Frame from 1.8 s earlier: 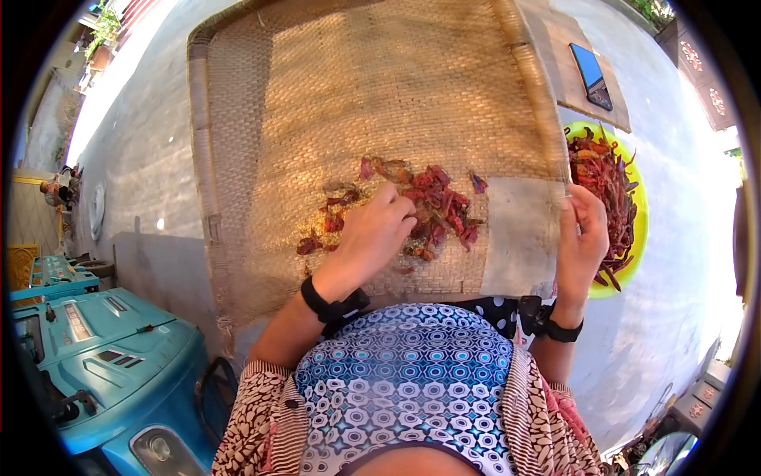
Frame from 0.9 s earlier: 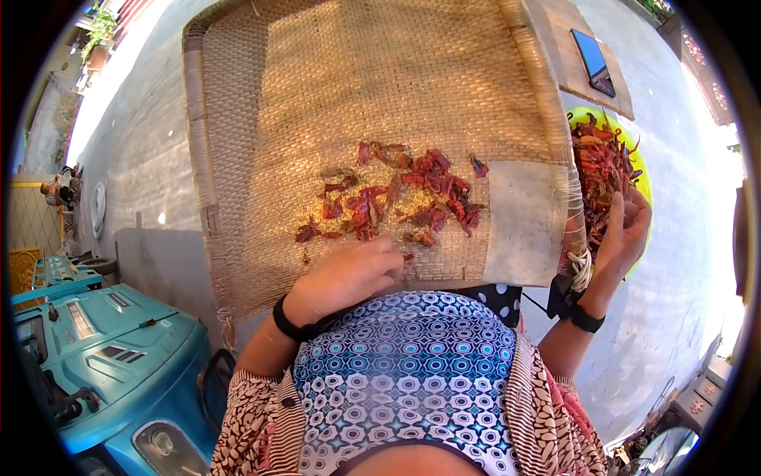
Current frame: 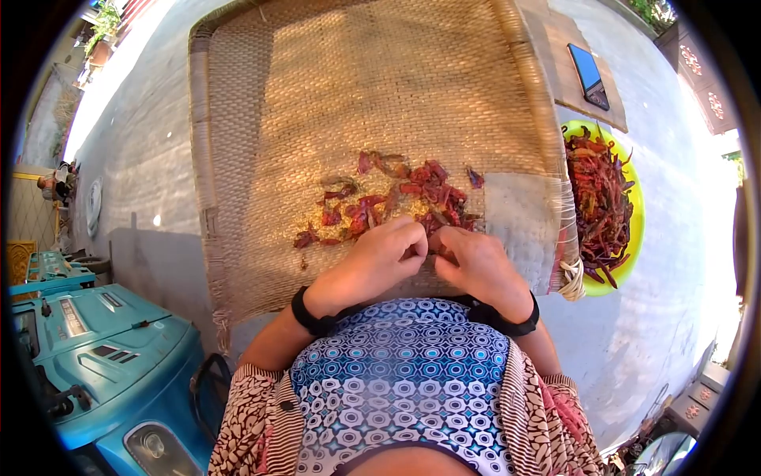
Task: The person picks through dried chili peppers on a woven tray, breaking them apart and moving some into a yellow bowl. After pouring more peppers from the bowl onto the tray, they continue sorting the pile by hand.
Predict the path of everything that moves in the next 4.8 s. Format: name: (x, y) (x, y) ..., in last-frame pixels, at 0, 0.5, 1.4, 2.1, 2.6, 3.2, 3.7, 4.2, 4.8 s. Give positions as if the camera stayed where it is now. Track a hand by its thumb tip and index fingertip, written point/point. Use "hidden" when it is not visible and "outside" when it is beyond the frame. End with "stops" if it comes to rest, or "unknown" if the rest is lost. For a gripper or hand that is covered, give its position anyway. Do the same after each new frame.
left hand: (422, 259)/(418, 252) (425, 236)/(425, 222) (419, 216)/(416, 210) (369, 210)/(369, 195) (387, 212)/(377, 196) (390, 210)/(386, 202) (418, 242)/(417, 229) (380, 229)/(383, 220) (352, 224)/(358, 212)
right hand: (440, 259)/(440, 243) (536, 215)/(542, 203) (451, 226)/(457, 218) (594, 199)/(599, 190) (460, 217)/(466, 196) (464, 211)/(471, 197) (554, 205)/(568, 185) (519, 221)/(523, 217) (493, 201)/(493, 182)

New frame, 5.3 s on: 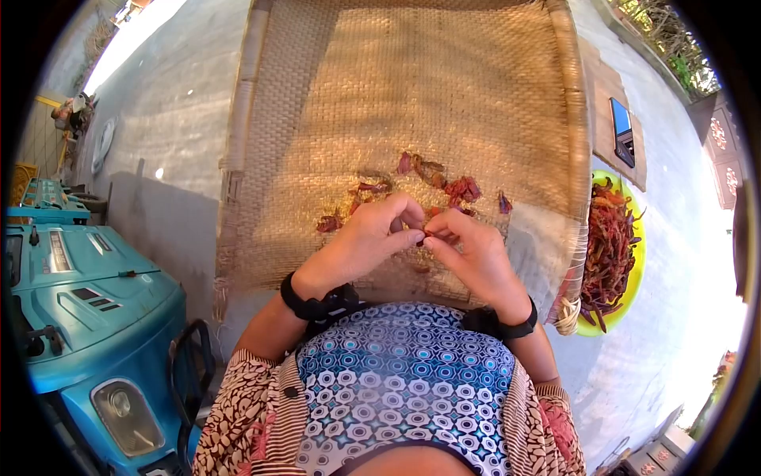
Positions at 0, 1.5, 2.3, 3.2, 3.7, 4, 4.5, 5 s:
left hand: (421, 235)/(420, 224) (317, 229)/(312, 216) (408, 231)/(402, 218) (449, 255)/(446, 243) (421, 178)/(429, 166) (433, 194)/(432, 183) (456, 224)/(456, 203) (451, 205)/(448, 193)
right hand: (431, 242)/(431, 227) (611, 238)/(613, 233) (492, 239)/(499, 226) (470, 252)/(470, 239) (606, 247)/(621, 235) (517, 230)/(525, 209) (512, 226)/(517, 219) (556, 232)/(566, 218)

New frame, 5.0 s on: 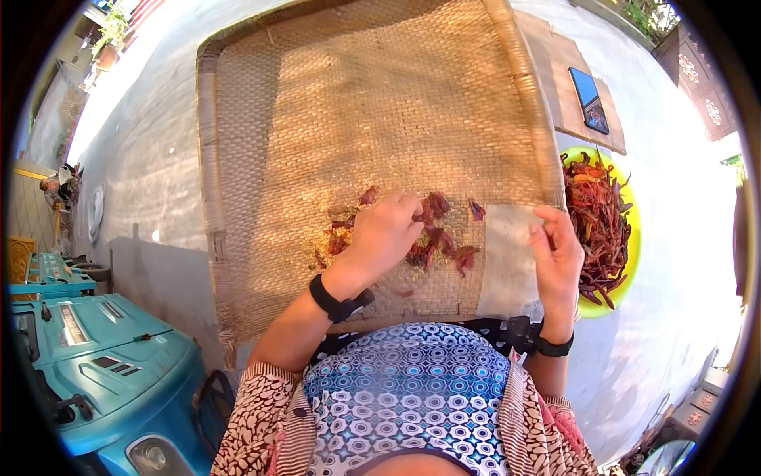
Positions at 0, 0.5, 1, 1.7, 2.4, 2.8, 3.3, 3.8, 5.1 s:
left hand: (420, 225)/(415, 214) (435, 220)/(440, 199) (443, 220)/(442, 212) (461, 265)/(461, 248) (436, 246)/(433, 228) (435, 245)/(438, 231) (439, 238)/(432, 237) (392, 232)/(397, 216) (342, 225)/(340, 211)
right hand: (531, 227)/(539, 211) (532, 223)/(538, 216) (496, 232)/(504, 214) (605, 220)/(620, 213) (492, 239)/(494, 236) (584, 223)/(593, 215) (445, 255)/(452, 231) (577, 223)/(583, 213) (591, 221)/(599, 208)

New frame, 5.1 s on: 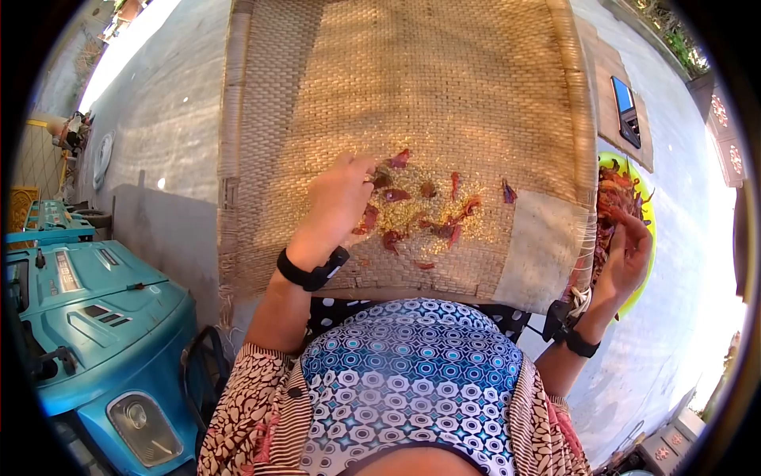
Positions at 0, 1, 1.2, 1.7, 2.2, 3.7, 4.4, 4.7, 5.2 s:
left hand: (369, 185)/(368, 170) (422, 230)/(419, 217) (387, 231)/(385, 217) (391, 230)/(388, 221) (462, 239)/(457, 229) (440, 239)/(440, 227) (420, 212)/(420, 196) (359, 180)/(357, 168) (443, 244)/(447, 229)
right hand: (618, 227)/(627, 216) (507, 231)/(511, 221) (609, 222)/(617, 215) (540, 220)/(547, 202) (480, 247)/(482, 235) (497, 210)/(504, 201) (528, 219)/(536, 211) (622, 223)/(635, 213) (466, 233)/(470, 220)

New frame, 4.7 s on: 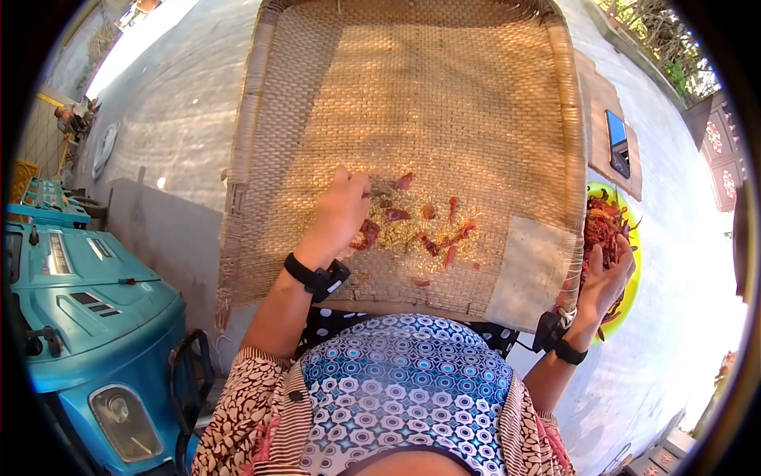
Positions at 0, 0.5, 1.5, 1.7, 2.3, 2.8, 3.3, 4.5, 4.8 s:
yellow plastic bowl: (604, 262) (604, 262) (596, 266) (595, 267) (618, 298) (675, 276) (582, 118) (403, 147) (559, 44)
woven tray: (407, 155) (407, 155) (407, 155) (407, 155) (407, 155) (397, 136) (416, 152) (410, 145) (400, 156)
heap of dried red chili peppers: (603, 242) (603, 242) (602, 262) (604, 263) (622, 299) (682, 281) (581, 116) (401, 251) (416, 180)
left hand: (364, 198)/(363, 186) (441, 261)/(446, 247) (394, 234)/(395, 221) (396, 239)/(397, 225) (367, 230)/(372, 212) (241, 172)/(236, 171) (248, 170)/(240, 177) (252, 184)/(229, 168) (319, 256)/(324, 224)
right hand: (608, 246)/(621, 237) (463, 252)/(467, 240) (607, 328)/(603, 326) (589, 326)/(584, 313) (597, 349)/(602, 344) (643, 340)/(648, 333) (618, 227)/(618, 201) (506, 208)/(504, 178) (604, 195)/(659, 180)

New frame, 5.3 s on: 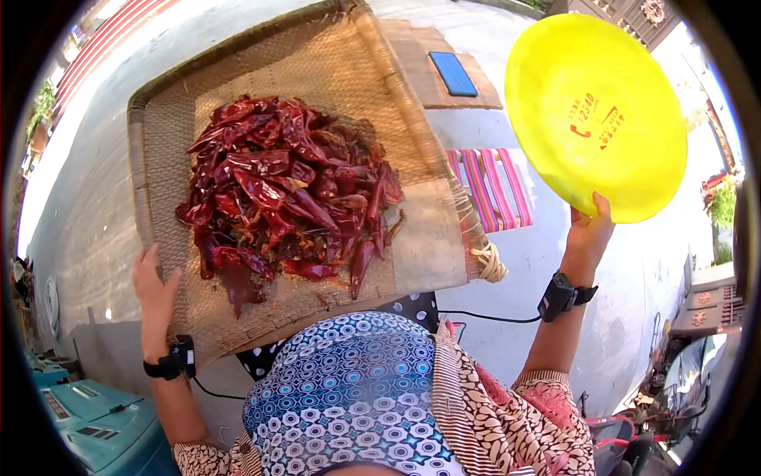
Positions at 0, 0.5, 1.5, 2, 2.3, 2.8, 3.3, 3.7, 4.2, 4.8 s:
yellow plastic bowl: (596, 118) (587, 186) (500, 175) (490, 178) stops
woven tray: (291, 173) (294, 167) (285, 170) (270, 177) (274, 177) (268, 179) (279, 169) (287, 171) (285, 171) (246, 182)
heap of dried red chili peppers: (289, 194) (279, 200) (271, 206) (268, 216) (264, 218) (260, 221) (273, 215) (279, 210) (288, 195) (252, 200)
slender orange-red dried chili: hidden hidden hidden hidden hidden hidden hidden hidden (417, 167) (333, 213)
left hand: (173, 274)/(153, 245) (165, 280)/(149, 262) (164, 283)/(148, 267) (166, 287)/(137, 271) (168, 287)/(139, 273) (163, 290)/(134, 276) (164, 286)/(143, 273) (163, 289)/(142, 273) (169, 281)/(151, 263) (168, 285)/(140, 243)
right hand: (598, 190)/(607, 181) (575, 238)/(579, 233) (513, 247)/(506, 251) (440, 256)/(446, 257) (419, 281)/(426, 280) (407, 297)/(414, 295) (433, 288)/(438, 287) (518, 274)/(518, 275) (425, 191)/(429, 172) (341, 216)/(335, 201)

